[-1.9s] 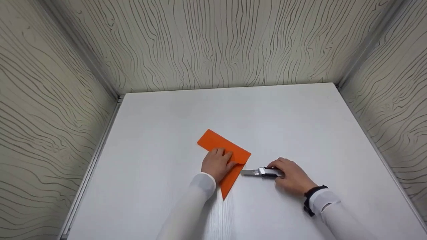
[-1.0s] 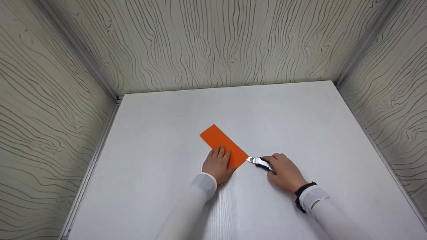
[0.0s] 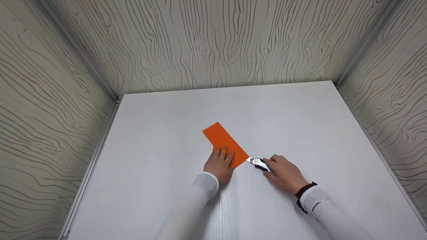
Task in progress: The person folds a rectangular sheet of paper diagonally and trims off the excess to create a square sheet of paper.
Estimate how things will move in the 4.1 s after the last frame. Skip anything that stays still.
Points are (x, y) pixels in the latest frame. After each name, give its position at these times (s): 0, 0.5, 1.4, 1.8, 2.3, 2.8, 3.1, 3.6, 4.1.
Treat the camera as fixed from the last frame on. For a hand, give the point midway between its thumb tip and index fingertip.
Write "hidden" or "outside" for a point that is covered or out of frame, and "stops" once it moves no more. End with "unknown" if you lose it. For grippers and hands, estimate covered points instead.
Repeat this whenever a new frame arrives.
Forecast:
silver and black utility knife: (265, 166) (265, 165) (265, 164) (265, 163) (265, 162) (264, 161) (264, 161) (262, 159) (261, 158)

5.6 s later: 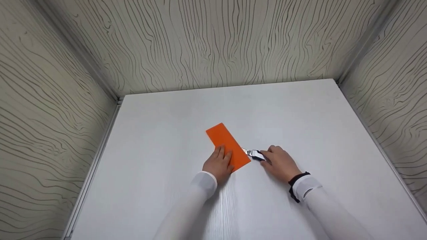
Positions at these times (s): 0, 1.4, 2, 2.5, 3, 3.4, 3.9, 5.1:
silver and black utility knife: (260, 156) (257, 154) (257, 155) (257, 157) (255, 154) (254, 153) (253, 151) (250, 147)
right hand: (265, 164) (263, 163) (263, 163) (263, 165) (261, 163) (260, 161) (258, 159) (255, 154)

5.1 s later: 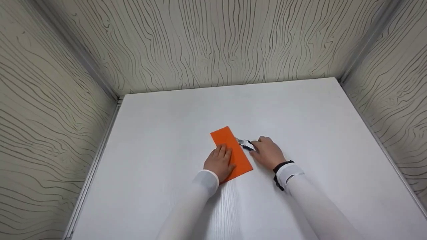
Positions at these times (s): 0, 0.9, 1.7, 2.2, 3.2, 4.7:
silver and black utility knife: (251, 147) (249, 143) (247, 140) (246, 139) (247, 134) (309, 133)
right hand: (256, 154) (253, 150) (252, 148) (251, 146) (253, 144) (314, 144)

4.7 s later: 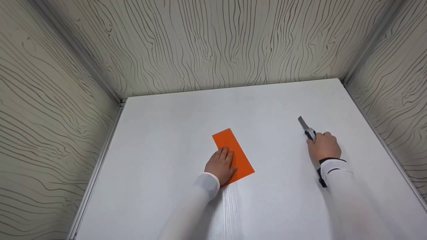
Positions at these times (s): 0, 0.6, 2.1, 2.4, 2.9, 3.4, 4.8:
large orange paper sheet: (234, 161) (234, 161) (233, 159) (235, 159) (235, 159) (236, 160) (249, 167)
narrow orange paper strip: (235, 152) (235, 152) (243, 150) (259, 146) (276, 141) stops
left hand: (240, 164) (239, 164) (237, 177) (237, 176) (236, 176) (236, 177) (246, 173)

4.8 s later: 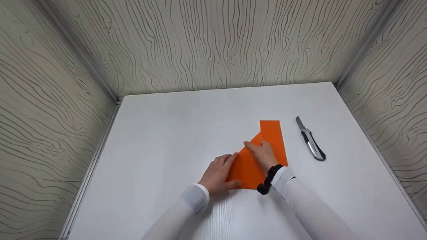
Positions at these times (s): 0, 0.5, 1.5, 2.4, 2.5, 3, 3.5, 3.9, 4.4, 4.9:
large orange paper sheet: (246, 165) (244, 156) (228, 151) (230, 148) stops
left hand: (243, 171) (224, 158) (211, 155) (215, 156) (214, 156) (214, 154) (219, 152) (225, 168) (227, 170) (228, 172)
right hand: (254, 149) (256, 146) (253, 144) (251, 148) (251, 148) (251, 148) (252, 149) (252, 149) (229, 166) (230, 163)

